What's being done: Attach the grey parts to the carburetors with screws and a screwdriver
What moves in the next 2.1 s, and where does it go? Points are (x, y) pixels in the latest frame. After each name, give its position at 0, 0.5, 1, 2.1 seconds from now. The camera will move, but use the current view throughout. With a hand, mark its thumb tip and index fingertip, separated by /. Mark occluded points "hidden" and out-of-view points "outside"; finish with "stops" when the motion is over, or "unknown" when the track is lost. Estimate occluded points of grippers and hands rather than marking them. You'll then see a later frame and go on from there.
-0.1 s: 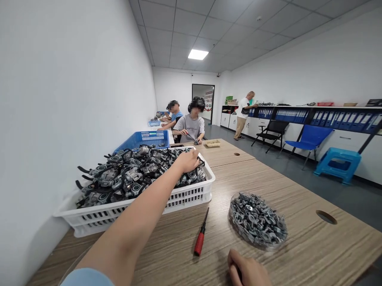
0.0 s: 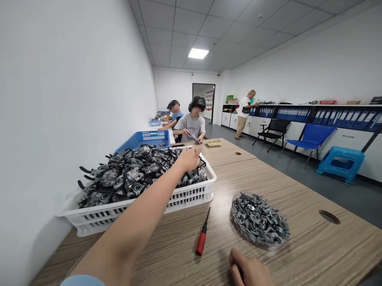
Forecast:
clear bowl of brass screws: (97, 267) (97, 267) (97, 267) outside
left hand: (201, 159)/(200, 153) (184, 237)/(185, 225) (182, 247)/(187, 227) outside/(74, 278)
right hand: (233, 265)/(229, 270) (188, 285)/outside (168, 228)/(165, 235) (173, 220)/(170, 224)

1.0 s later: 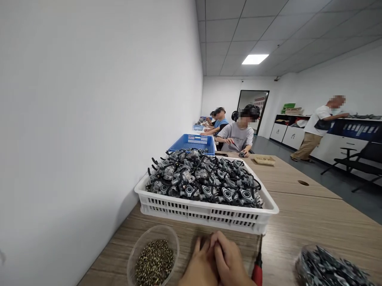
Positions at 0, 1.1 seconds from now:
clear bowl of brass screws: (154, 257) (149, 264)
left hand: (223, 272)/(231, 252) (156, 280)/(140, 248)
right hand: (214, 244)/(210, 250) (218, 237)/(215, 239)

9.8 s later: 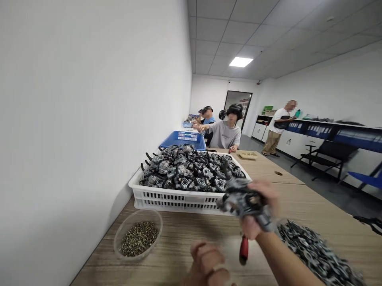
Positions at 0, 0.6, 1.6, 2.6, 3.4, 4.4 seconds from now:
red-handled screwdriver: (244, 246) (244, 246) (247, 243) (266, 262) (271, 273) (261, 269)
metal carburetor with black hose: (254, 207) (210, 254) (213, 265) (210, 263) (218, 275) (214, 267)
metal carburetor with black hose: (234, 196) hidden (223, 229) stops
left hand: (228, 285)/(233, 271) (203, 266)/(207, 230) outside/(212, 249) outside/(214, 243) outside/(220, 250) outside/(219, 251)
right hand: (245, 214)/(251, 187) (210, 277)/(213, 234) (246, 220)/(241, 214) (262, 241)/(260, 251) (272, 252)/(271, 253) (244, 253)/(251, 240)

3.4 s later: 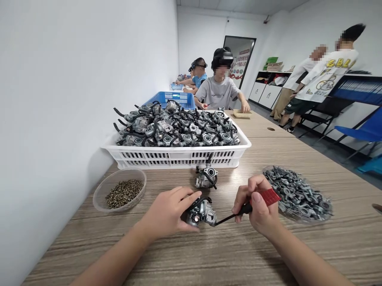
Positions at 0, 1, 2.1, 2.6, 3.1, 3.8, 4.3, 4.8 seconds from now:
red-handled screwdriver: (249, 207) (237, 210) (233, 187) (248, 211) (242, 229) stops
small grey cover part: hidden hidden hidden hidden hidden hidden (272, 174) (207, 199)
left hand: (200, 233)/(203, 195) (200, 220)/(202, 195) (200, 210)/(205, 206) (201, 211)/(205, 204) (200, 211)/(207, 207) (200, 211)/(201, 196) (202, 213)/(201, 197) (199, 214)/(201, 200)
right hand: (253, 190)/(252, 191) (224, 194)/(232, 182) (210, 181)/(212, 177) (232, 182)/(234, 181) (273, 172)/(278, 167) (284, 181)/(284, 174) (274, 177)/(262, 166) (209, 204)/(203, 192)

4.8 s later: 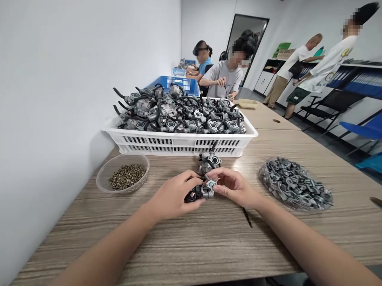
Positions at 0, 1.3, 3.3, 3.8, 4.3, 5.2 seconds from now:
left hand: (202, 199)/(204, 186) (204, 198)/(200, 184) (134, 183)/(128, 186) unknown
right hand: (213, 189)/(207, 178) (211, 193)/(205, 185) (225, 173)/(227, 156) (226, 174)/(226, 157) (224, 175)/(224, 158) (212, 198)/(209, 194)

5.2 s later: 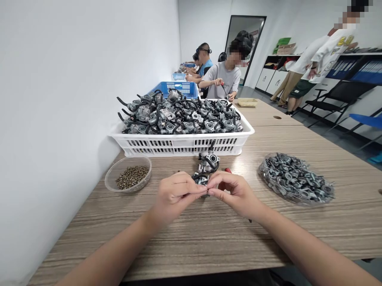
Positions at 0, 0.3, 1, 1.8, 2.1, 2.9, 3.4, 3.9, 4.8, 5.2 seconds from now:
left hand: (203, 192)/(209, 192) (209, 202)/(211, 202) (210, 207)/(209, 211) (200, 185)/(208, 182) (202, 184)/(209, 182) (203, 183)/(205, 184) (200, 182)/(201, 181) (195, 178)/(201, 172) (197, 182)/(199, 184) (198, 185)/(206, 184)
right hand: (208, 193)/(206, 190) (209, 204)/(211, 201) (212, 212)/(213, 210) (217, 177)/(210, 179) (212, 178)/(210, 177) (215, 182)/(214, 183) (213, 187)/(209, 183) (216, 182)/(212, 184) stops

